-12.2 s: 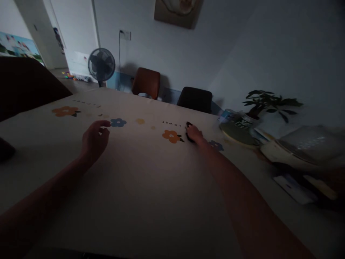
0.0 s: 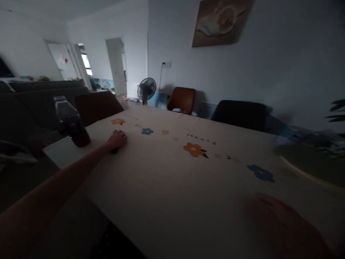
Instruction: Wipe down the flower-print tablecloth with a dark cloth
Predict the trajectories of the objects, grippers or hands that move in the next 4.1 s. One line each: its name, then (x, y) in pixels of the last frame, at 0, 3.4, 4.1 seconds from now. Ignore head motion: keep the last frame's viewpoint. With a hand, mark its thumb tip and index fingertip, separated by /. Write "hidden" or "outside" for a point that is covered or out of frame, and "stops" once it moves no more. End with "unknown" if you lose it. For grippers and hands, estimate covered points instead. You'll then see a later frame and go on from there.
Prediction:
dark wiping cloth: (115, 147) (309, 212) (129, 143)
left hand: (128, 138)/(126, 137) (339, 241)/(333, 223) (139, 136)/(138, 136)

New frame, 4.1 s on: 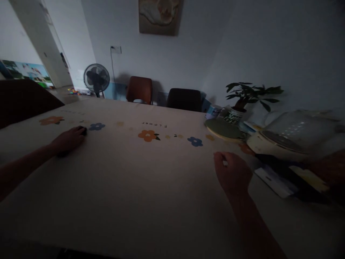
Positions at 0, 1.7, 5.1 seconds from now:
dark wiping cloth: (73, 143) (200, 188) (181, 157)
left hand: (85, 132)/(86, 133) (210, 209)/(209, 195) unknown
right hand: (220, 153)/(217, 160) (245, 150)/(234, 153) (172, 145)/(174, 147)

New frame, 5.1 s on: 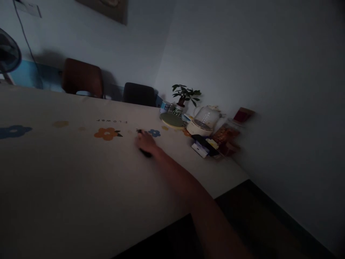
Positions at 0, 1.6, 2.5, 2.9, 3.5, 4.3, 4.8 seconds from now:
dark wiping cloth: (144, 148) (149, 170) outside (64, 152) (141, 137) (142, 137) (92, 148)
right hand: (136, 138)/(137, 140) (145, 172)/(142, 164) outside (51, 147)/(49, 142) (137, 129)/(138, 130) (138, 129)/(142, 132) (83, 137)/(89, 140)

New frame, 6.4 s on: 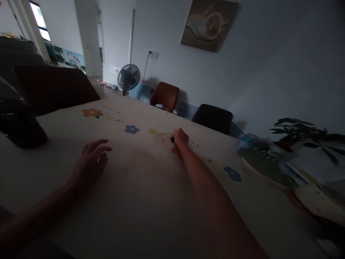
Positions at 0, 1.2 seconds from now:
right hand: (175, 129)/(177, 131) (167, 133)/(170, 134)

